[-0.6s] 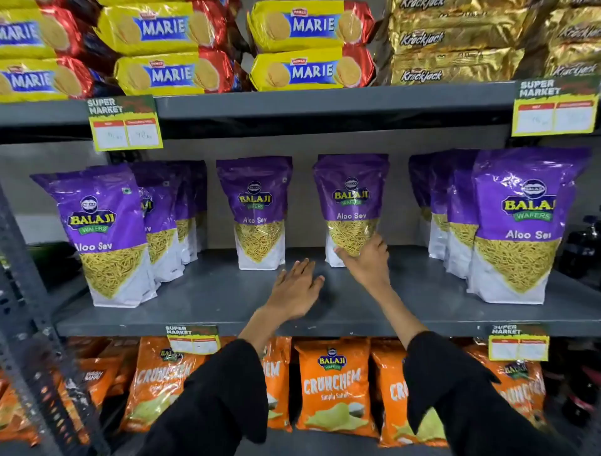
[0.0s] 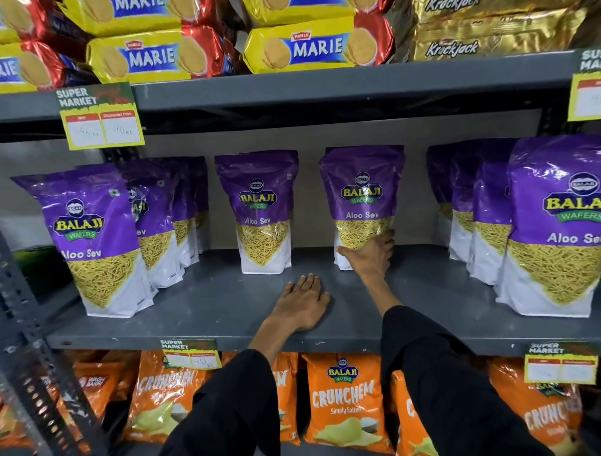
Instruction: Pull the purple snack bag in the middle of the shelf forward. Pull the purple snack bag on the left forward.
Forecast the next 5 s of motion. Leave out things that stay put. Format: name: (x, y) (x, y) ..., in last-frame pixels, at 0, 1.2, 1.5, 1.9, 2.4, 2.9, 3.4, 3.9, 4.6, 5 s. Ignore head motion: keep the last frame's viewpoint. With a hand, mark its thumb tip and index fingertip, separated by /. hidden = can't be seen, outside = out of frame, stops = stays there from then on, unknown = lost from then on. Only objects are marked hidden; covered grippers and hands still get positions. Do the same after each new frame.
purple Balaji Aloo Sev bag: (362, 209) (375, 228) (382, 233) (385, 239) (384, 238) (381, 231) stops
left hand: (326, 291)/(316, 275) (325, 293)/(316, 277) (327, 294)/(318, 279) (327, 294)/(321, 284) (327, 300)/(314, 282) (325, 301)/(314, 283) (326, 301)/(314, 283) (317, 303)/(313, 295) (205, 292)/(206, 282) (207, 292)/(209, 277)
right hand: (335, 249)/(395, 234) (344, 282)/(419, 262) (347, 291)/(426, 269) (349, 299)/(431, 274) (350, 305)/(428, 276) (348, 292)/(418, 267) (344, 287)/(412, 262) (345, 305)/(374, 280) (229, 251)/(284, 234) (231, 254)/(290, 238)

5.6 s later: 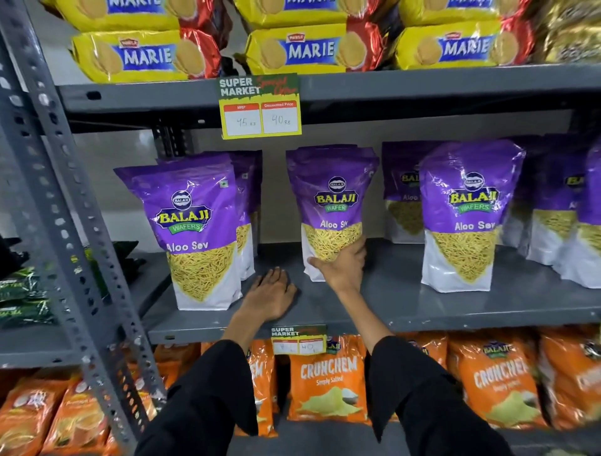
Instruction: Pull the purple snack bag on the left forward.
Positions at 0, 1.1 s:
purple Balaji Aloo Sev bag: (333, 215) (332, 229)
right hand: (307, 260)/(364, 237) (304, 277)/(367, 250)

